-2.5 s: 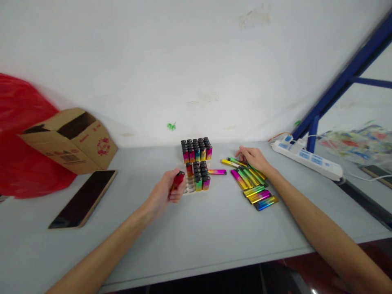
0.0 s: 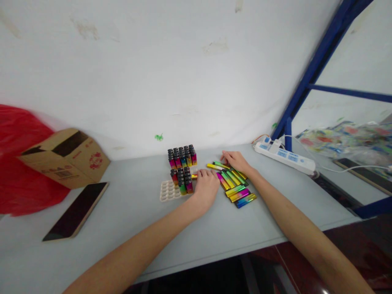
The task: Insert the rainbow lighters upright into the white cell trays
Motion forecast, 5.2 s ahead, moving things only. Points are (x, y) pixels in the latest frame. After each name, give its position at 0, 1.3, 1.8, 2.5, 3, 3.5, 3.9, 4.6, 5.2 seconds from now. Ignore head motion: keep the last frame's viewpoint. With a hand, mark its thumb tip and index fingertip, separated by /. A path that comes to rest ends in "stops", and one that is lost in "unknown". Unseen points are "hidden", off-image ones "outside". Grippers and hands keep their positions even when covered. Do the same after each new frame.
pink and gold lighter: (197, 176) (164, 184) (163, 180) (171, 182) (175, 183) stops
yellow gold lighter: (214, 167) (214, 167) (214, 167) (214, 167) (214, 167) (214, 167) (214, 167) (210, 167) (186, 182)
left hand: (210, 180)/(213, 176) (173, 180)/(169, 191) (173, 176)/(167, 176) (172, 176)/(171, 175) (176, 180)/(176, 178) (161, 172)/(160, 177) (222, 188)/(227, 178) (207, 177)/(216, 171) (197, 180)/(188, 196)

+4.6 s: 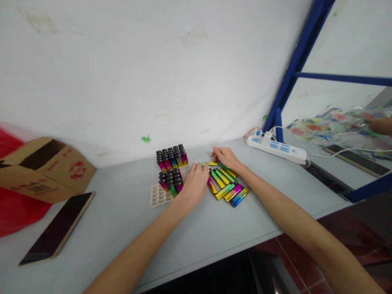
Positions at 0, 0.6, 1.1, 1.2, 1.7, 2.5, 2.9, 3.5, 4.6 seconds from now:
yellow gold lighter: (201, 167) (173, 186) (165, 189) (165, 188) (138, 192) (160, 194) (167, 189) stops
green and gold lighter: (211, 164) (211, 164) (211, 164) (211, 164) (211, 164) (211, 164) (211, 164) (211, 164) (135, 180)
left hand: (199, 177)/(208, 169) (185, 182)/(177, 200) (175, 187)/(166, 200) (176, 185)/(166, 201) (148, 179)/(149, 184) (163, 192)/(167, 188) (163, 192)/(170, 183) (208, 181)/(219, 174) (134, 165)/(138, 172)
right hand: (212, 146)/(211, 159) (212, 147)/(212, 160) (212, 148)/(212, 160) (211, 149)/(212, 161) (211, 149)/(212, 161) (211, 150)/(212, 161) (211, 149)/(211, 161) (215, 144)/(212, 156) (219, 141)/(215, 153)

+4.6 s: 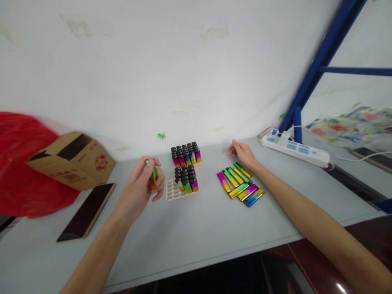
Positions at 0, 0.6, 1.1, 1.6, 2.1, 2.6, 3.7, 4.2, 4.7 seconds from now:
green and gold lighter: (154, 173) (159, 188) (159, 184) (162, 183) (178, 187) stops
blue and gold lighter: (255, 198) (255, 198) (255, 198) (255, 198) (255, 198) (255, 198) (243, 192) (233, 186) (234, 186)
magenta and gold lighter: (248, 193) (248, 193) (248, 193) (248, 193) (248, 193) (248, 193) (239, 187) (229, 181) (223, 184)
pink and gold lighter: (224, 182) (224, 182) (224, 182) (224, 182) (224, 182) (224, 182) (209, 179) (200, 177) (200, 179)
green and gold lighter: (230, 179) (230, 179) (230, 179) (230, 179) (230, 179) (230, 179) (213, 174) (205, 171) (206, 175)
green and gold lighter: (236, 176) (236, 176) (236, 176) (236, 176) (236, 176) (236, 176) (219, 172) (210, 169) (211, 172)
green and gold lighter: (242, 175) (242, 175) (242, 175) (242, 175) (242, 175) (242, 175) (227, 173) (218, 170) (217, 171)
green and gold lighter: (243, 170) (243, 170) (243, 170) (243, 170) (243, 170) (243, 170) (229, 168) (218, 166) (219, 166)
left hand: (155, 158)/(157, 165) (169, 183)/(164, 195) (170, 180)/(166, 184) (169, 179)/(170, 182) (183, 189)/(184, 181) (186, 190)/(180, 171) (250, 194)/(249, 178) (236, 190)/(231, 173) (232, 193)/(230, 185)
right hand: (232, 139)/(227, 151) (229, 141)/(227, 153) (228, 143)/(226, 155) (226, 144)/(225, 157) (225, 145)/(225, 157) (225, 145)/(225, 157) (243, 130)/(233, 144) (223, 147)/(223, 154) (220, 150)/(218, 155)

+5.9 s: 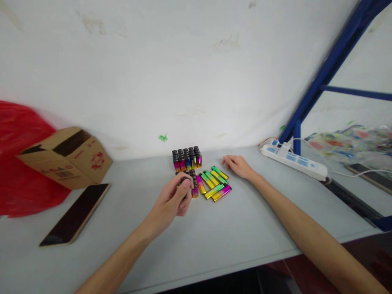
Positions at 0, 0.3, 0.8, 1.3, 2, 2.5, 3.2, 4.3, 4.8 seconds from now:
blue and gold lighter: (184, 181) (164, 187) (165, 190) (164, 175) (173, 179) stops
magenta and gold lighter: (222, 193) (222, 193) (222, 193) (222, 193) (222, 193) (222, 193) (229, 189) (195, 195) (194, 198)
left hand: (191, 179)/(191, 190) (170, 179)/(163, 196) (168, 181)/(165, 197) (169, 177)/(170, 174) (172, 181)/(171, 168) (226, 205)/(228, 200) (228, 196)/(232, 190) (206, 189)/(196, 207) (205, 194)/(197, 207)

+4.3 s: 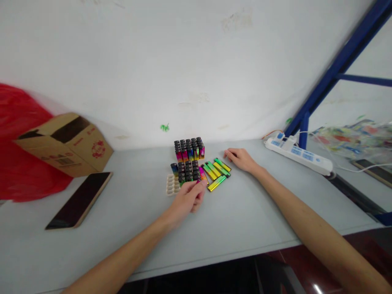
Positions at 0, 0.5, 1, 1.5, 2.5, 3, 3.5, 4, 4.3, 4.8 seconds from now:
magenta and gold lighter: (197, 185) (196, 188) (175, 193) (160, 181) (170, 174) (174, 170) stops
green and gold lighter: (217, 183) (217, 183) (217, 183) (217, 183) (217, 183) (226, 186) (236, 189) (229, 190) (230, 189) (227, 201)
green and gold lighter: (209, 172) (209, 172) (209, 172) (209, 172) (209, 172) (207, 169) (214, 172) (220, 173) (219, 170) (218, 173)
green and gold lighter: (214, 170) (214, 170) (214, 170) (214, 170) (214, 170) (213, 168) (225, 174) (228, 180) (227, 180) (224, 177)
green and gold lighter: (221, 169) (221, 169) (221, 169) (221, 169) (221, 169) (221, 168) (231, 177) stops
green and gold lighter: (224, 165) (224, 165) (224, 165) (224, 165) (224, 165) (224, 165) (235, 174) stops
left hand: (209, 180)/(198, 197) (207, 185)/(199, 197) (184, 181)/(178, 195) (165, 171)/(166, 175) (180, 181)/(186, 174) (234, 183)/(231, 166) (240, 194)/(243, 180) (235, 190)/(231, 169) (235, 187)/(232, 169) (233, 175)/(232, 159)

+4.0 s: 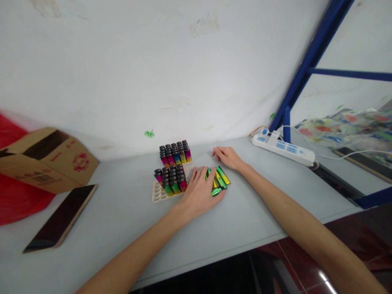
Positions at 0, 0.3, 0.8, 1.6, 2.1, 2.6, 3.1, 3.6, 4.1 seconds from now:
green and gold lighter: (217, 191) (217, 190) (214, 202) (214, 202) (214, 202) (214, 202) (214, 202) (214, 202) (215, 194)
green and gold lighter: (215, 180) (213, 181) (209, 178) (146, 191) (145, 190) (158, 183) (160, 185) (158, 183) (158, 183)
left hand: (223, 190)/(218, 169) (222, 187)/(218, 169) (218, 176)/(216, 160) (152, 178)/(148, 196) (147, 176)/(152, 186) (156, 182)/(159, 176) (158, 186)/(164, 179) (191, 204)/(198, 202) (213, 197)/(222, 191)

